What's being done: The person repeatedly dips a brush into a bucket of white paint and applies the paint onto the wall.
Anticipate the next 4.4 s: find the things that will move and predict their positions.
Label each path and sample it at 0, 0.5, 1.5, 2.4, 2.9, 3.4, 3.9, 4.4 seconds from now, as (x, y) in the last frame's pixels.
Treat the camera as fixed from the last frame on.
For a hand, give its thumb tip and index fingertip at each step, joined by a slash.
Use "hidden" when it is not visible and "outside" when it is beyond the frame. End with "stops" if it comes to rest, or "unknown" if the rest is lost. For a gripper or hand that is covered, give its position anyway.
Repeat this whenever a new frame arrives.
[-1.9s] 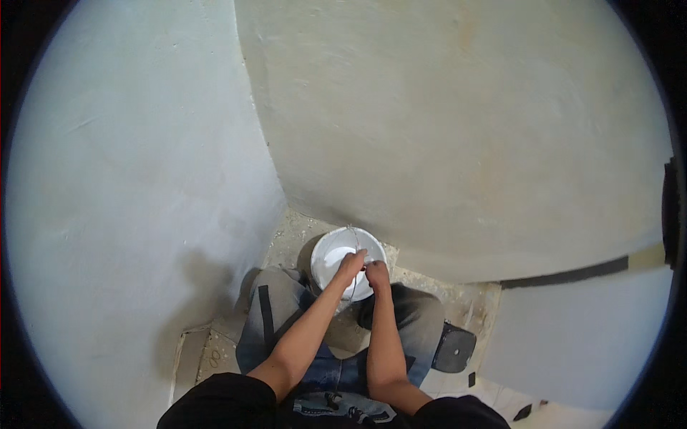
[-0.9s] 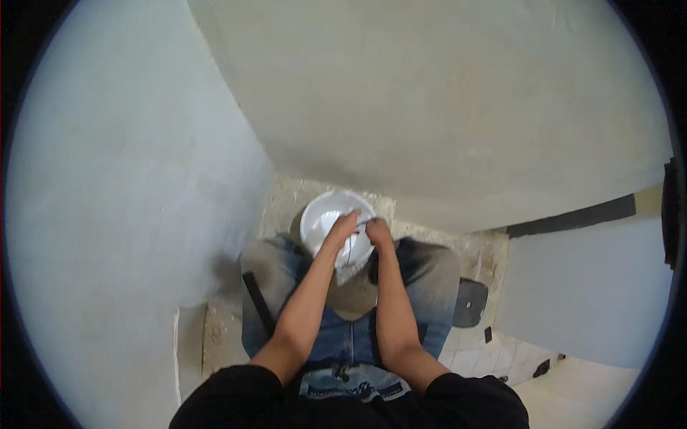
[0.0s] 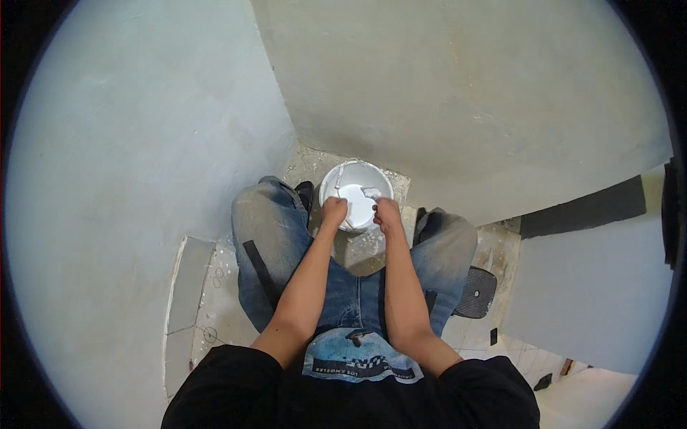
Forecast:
paintbrush with blue handle: (374, 195) (363, 204) (353, 193) (353, 193) (398, 143) (452, 61) (440, 104) (469, 48)
left hand: (342, 199)/(341, 203) (342, 237)/(341, 240) (336, 175)/(332, 178) (350, 183)/(340, 184) (389, 162)/(395, 188) (442, 95)/(452, 107) (438, 117)/(442, 135) (469, 84)/(468, 95)
right hand: (376, 200)/(372, 201) (370, 206)/(365, 205) (355, 196)/(351, 198) (361, 196)/(361, 200) (401, 160)/(391, 165) (452, 91)/(443, 94) (431, 124)/(423, 128) (464, 79)/(450, 81)

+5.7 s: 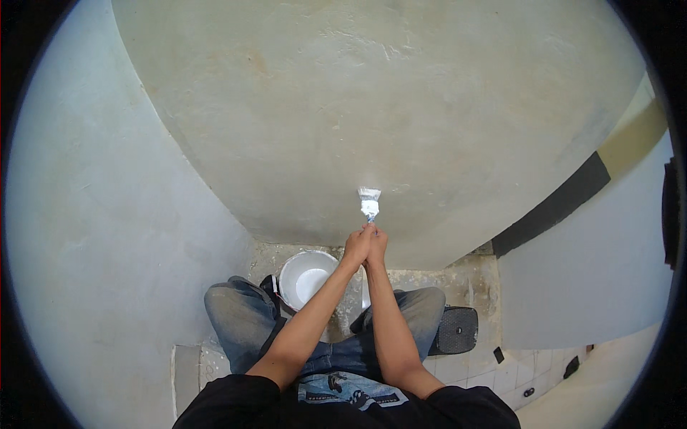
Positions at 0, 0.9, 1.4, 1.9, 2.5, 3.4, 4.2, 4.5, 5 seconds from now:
paintbrush with blue handle: (370, 208) (357, 207) (347, 101) (331, 185) (349, 98) (385, 108) (397, 132) (390, 109) (359, 147)
left hand: (370, 223)/(372, 234) (359, 220)/(359, 228) (355, 139)/(359, 156) (334, 202)/(337, 215) (348, 144)/(357, 158) (395, 151)/(392, 165) (406, 159)/(401, 175) (385, 156)/(401, 165) (360, 178)/(375, 185)
right hand: (368, 222)/(363, 226) (357, 219)/(351, 224) (350, 135)/(338, 140) (333, 202)/(326, 206) (349, 138)/(337, 140) (390, 142)/(374, 144) (397, 157)/(384, 160) (391, 143)/(388, 141) (358, 181)/(372, 160)

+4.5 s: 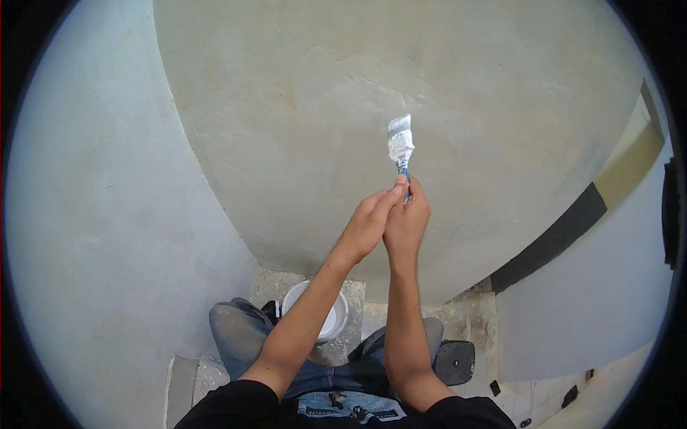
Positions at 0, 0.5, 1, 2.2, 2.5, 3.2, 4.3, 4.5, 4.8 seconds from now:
paintbrush with blue handle: (401, 149) (371, 182) (310, 105) (282, 142) (280, 163) (259, 117) (252, 136) (243, 121) (253, 129)
left hand: (396, 189)/(409, 199) (372, 208)/(384, 216) (314, 149)/(330, 158) (288, 174)/(294, 180) (278, 178)/(287, 192) (252, 151)/(276, 160) (253, 161)/(274, 170) (253, 158)/(273, 166) (260, 166)/(276, 174)
right hand: (401, 179)/(398, 177) (369, 213)/(381, 194) (311, 153)/(328, 128) (294, 168)/(285, 178) (284, 177)/(277, 190) (262, 146)/(266, 149) (262, 150)/(252, 154) (259, 147)/(247, 147) (265, 159)/(255, 157)

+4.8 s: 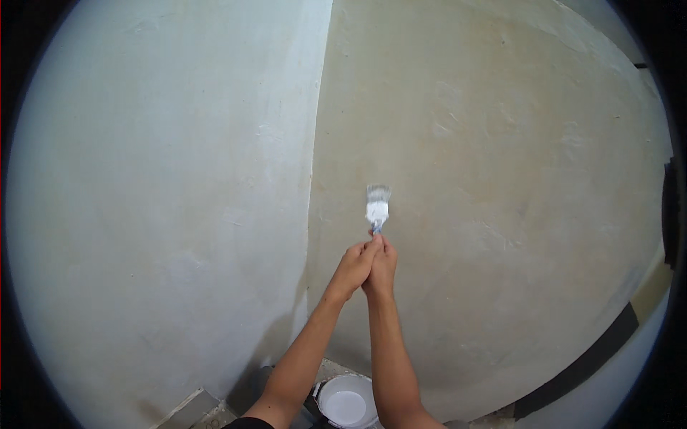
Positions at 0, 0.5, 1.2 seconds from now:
paintbrush with blue handle: (378, 211) (368, 230) (365, 235)
left hand: (379, 241)/(384, 253) (371, 247)/(376, 260) (367, 258)/(371, 270)
right hand: (378, 238)/(368, 235) (368, 243)/(359, 248) (363, 257)/(355, 258)

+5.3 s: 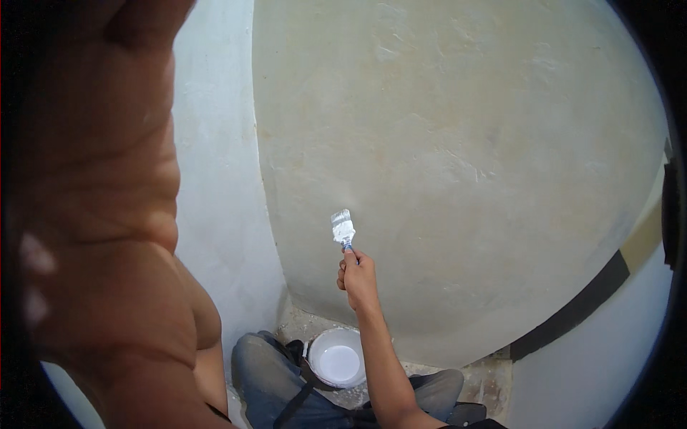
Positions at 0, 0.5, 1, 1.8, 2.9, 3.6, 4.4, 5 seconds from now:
paintbrush with blue handle: (343, 232) (341, 266) (335, 341) (336, 344) (345, 325) (362, 294) (372, 290) (383, 293)
right hand: (347, 251)/(341, 256) (346, 284)/(338, 286) (335, 346)/(331, 352) (339, 351)/(335, 354) (348, 333)/(342, 337) (361, 311)/(357, 309) (369, 309)/(365, 309) (379, 309)/(372, 311)

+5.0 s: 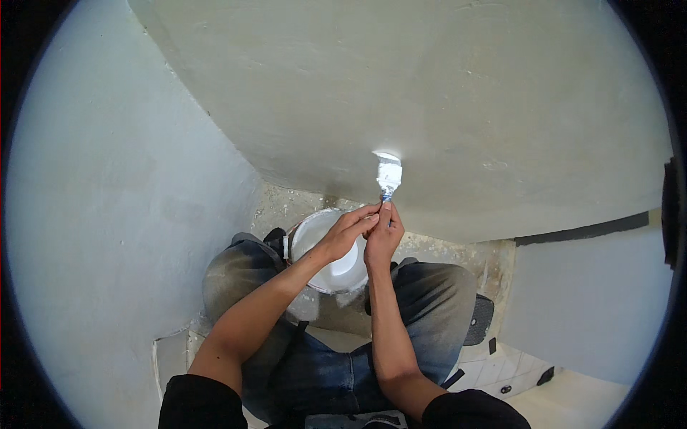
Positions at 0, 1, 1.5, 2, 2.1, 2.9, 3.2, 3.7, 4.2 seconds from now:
paintbrush with blue handle: (389, 178) (414, 181) (394, 211) (383, 204) (386, 202) (383, 205) (387, 217) (373, 201) (369, 182)
left hand: (374, 218)/(380, 209) (395, 236)/(404, 214) (389, 237)/(379, 222) (383, 238)/(374, 224) (379, 235)/(370, 222) (375, 229)/(367, 222) (374, 233)/(366, 225) (364, 224)/(362, 225) (356, 235)/(354, 232)
right hand: (385, 206)/(372, 209) (411, 211)/(399, 210) (394, 227)/(385, 228) (383, 216)/(377, 217) (388, 218)/(381, 217) (388, 224)/(380, 221) (391, 232)/(383, 232) (373, 224)/(364, 225) (372, 204)/(360, 207)

